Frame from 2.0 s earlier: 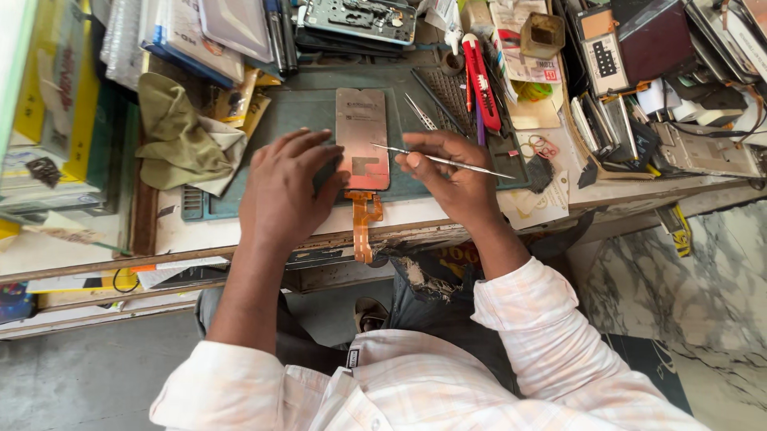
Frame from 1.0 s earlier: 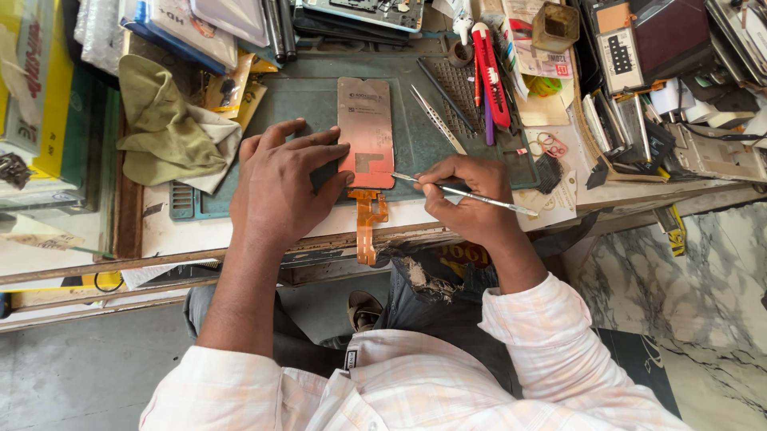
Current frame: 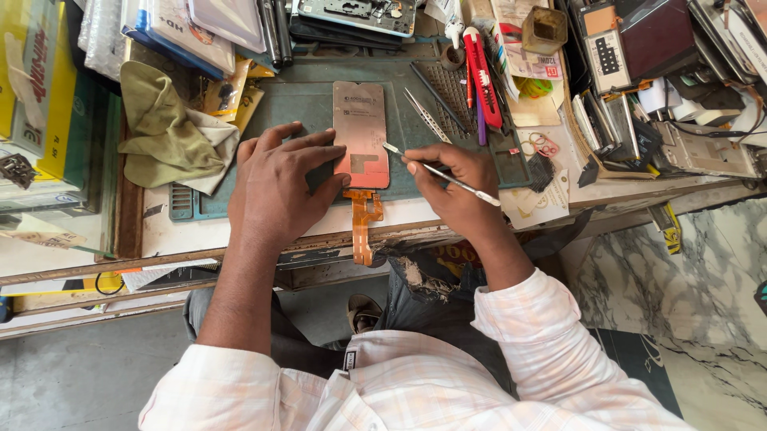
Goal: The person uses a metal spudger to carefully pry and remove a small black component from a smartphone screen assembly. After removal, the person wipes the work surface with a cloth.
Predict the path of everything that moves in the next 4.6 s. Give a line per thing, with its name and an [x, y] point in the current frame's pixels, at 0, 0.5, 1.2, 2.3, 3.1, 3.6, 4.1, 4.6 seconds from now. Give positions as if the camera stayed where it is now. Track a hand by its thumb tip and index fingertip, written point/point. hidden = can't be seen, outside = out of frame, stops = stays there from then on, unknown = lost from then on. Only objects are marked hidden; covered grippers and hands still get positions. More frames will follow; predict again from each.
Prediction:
left hand: [342, 181]/[338, 148] [343, 183]/[338, 150] [340, 179]/[335, 150] [330, 169]/[334, 145] stops
right hand: [411, 165]/[411, 155] [406, 162]/[408, 154] [410, 164]/[410, 154] [414, 183]/[412, 178] [412, 183]/[410, 179] [409, 186]/[404, 179] [404, 187]/[398, 180] [403, 187]/[398, 180]

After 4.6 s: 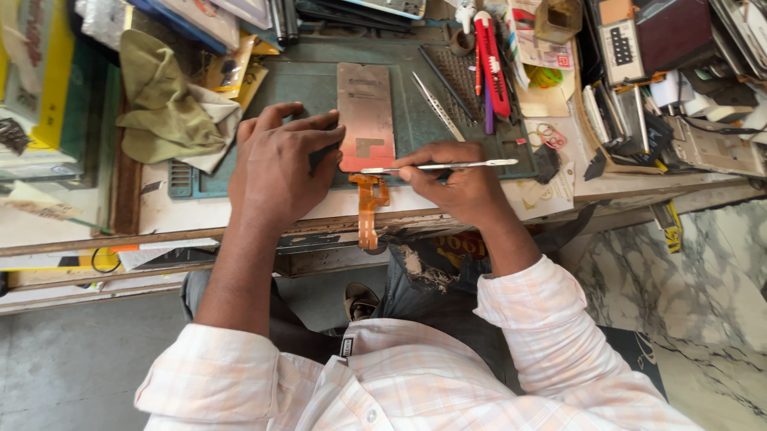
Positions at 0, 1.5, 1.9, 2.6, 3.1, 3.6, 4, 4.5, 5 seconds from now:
thin metal spudger: [440, 166] [445, 164] [436, 165] [438, 165] [450, 162] [453, 161] [454, 166] [463, 161] [461, 165]
left hand: [334, 154]/[339, 130] [333, 154]/[339, 131] [334, 155]/[339, 131] [334, 155]/[339, 130] [335, 154]/[339, 130] [351, 170]/[338, 130] [351, 185]/[340, 132] [348, 174]/[338, 133] [348, 174]/[339, 133]
right hand: [407, 173]/[402, 166] [405, 173]/[398, 165] [403, 174]/[397, 165] [404, 173]/[400, 166] [408, 170]/[406, 164] [414, 169]/[414, 167] [414, 173]/[412, 170] [422, 162]/[421, 163] [420, 168]/[417, 167]

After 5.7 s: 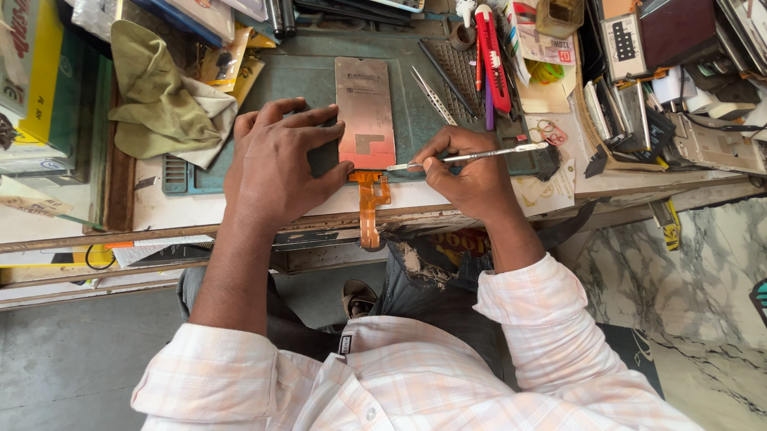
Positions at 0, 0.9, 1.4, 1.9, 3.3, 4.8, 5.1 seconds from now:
thin metal spudger: [467, 157] [462, 159] [467, 154] [469, 155] [447, 159] [435, 149] [427, 155]
left hand: [347, 171]/[337, 129] [348, 172]/[339, 129] [350, 174]/[340, 130] [350, 173]/[340, 131] [342, 164]/[340, 128] [337, 159]/[340, 130] [335, 157]/[339, 131]
right hand: [423, 162]/[421, 162] [423, 163]/[420, 163] [425, 160]/[425, 162] [423, 160]/[424, 160] [408, 165]/[405, 162] [395, 160]/[394, 158] [390, 165]/[391, 163]

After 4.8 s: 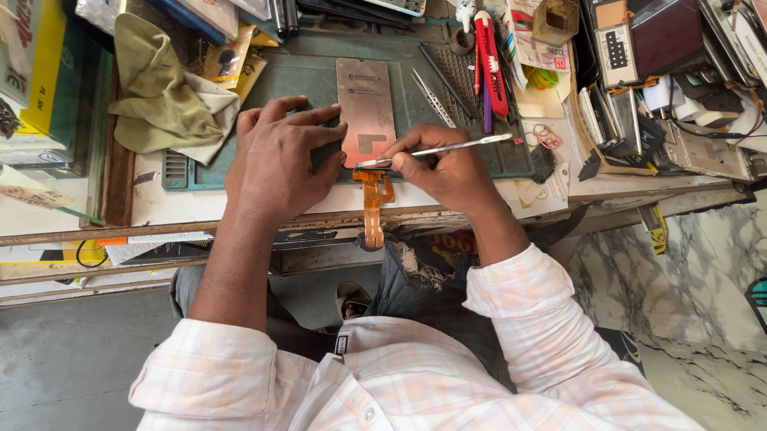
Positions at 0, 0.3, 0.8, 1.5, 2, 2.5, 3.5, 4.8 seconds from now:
thin metal spudger: [435, 150] [428, 155] [433, 155] [425, 156] [419, 170] [420, 166] [417, 163] [420, 158]
right hand: [396, 160]/[394, 158] [391, 165]/[391, 163] [394, 164]/[391, 162] [390, 166]/[386, 161] [381, 172]/[383, 161] [381, 169]/[382, 162] [376, 164]/[381, 157] [384, 161]/[386, 157]

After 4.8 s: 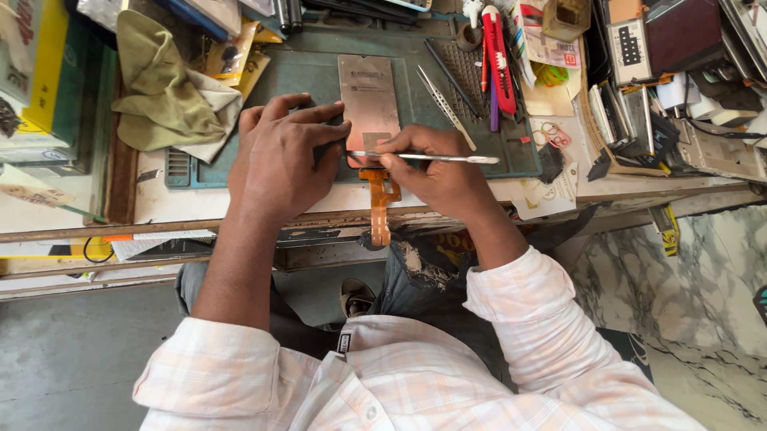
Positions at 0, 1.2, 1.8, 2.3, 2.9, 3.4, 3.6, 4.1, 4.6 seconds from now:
thin metal spudger: [424, 157] [464, 182] [470, 184] [444, 173] [425, 144] [428, 147] [427, 144] [426, 143] [414, 108]
left hand: [332, 150]/[345, 130] [354, 164]/[344, 125] stops
right hand: [388, 160]/[390, 156] [433, 164]/[436, 163] [428, 164]/[433, 161] [414, 151]/[418, 145] [404, 122]/[412, 118] [404, 120]/[411, 120] [405, 120]/[412, 119] [406, 120]/[413, 118] [395, 89]/[401, 89]

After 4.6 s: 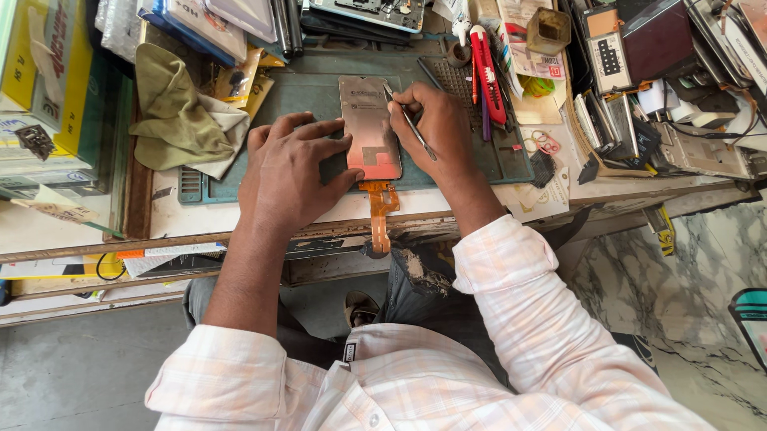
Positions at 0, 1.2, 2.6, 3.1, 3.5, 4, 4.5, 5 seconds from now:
thin metal spudger: [410, 122] [390, 140] [388, 139] [380, 119] stops
right hand: [391, 105]/[397, 105] [361, 127]/[373, 124] [360, 125]/[374, 124] [355, 105]/[364, 102] stops

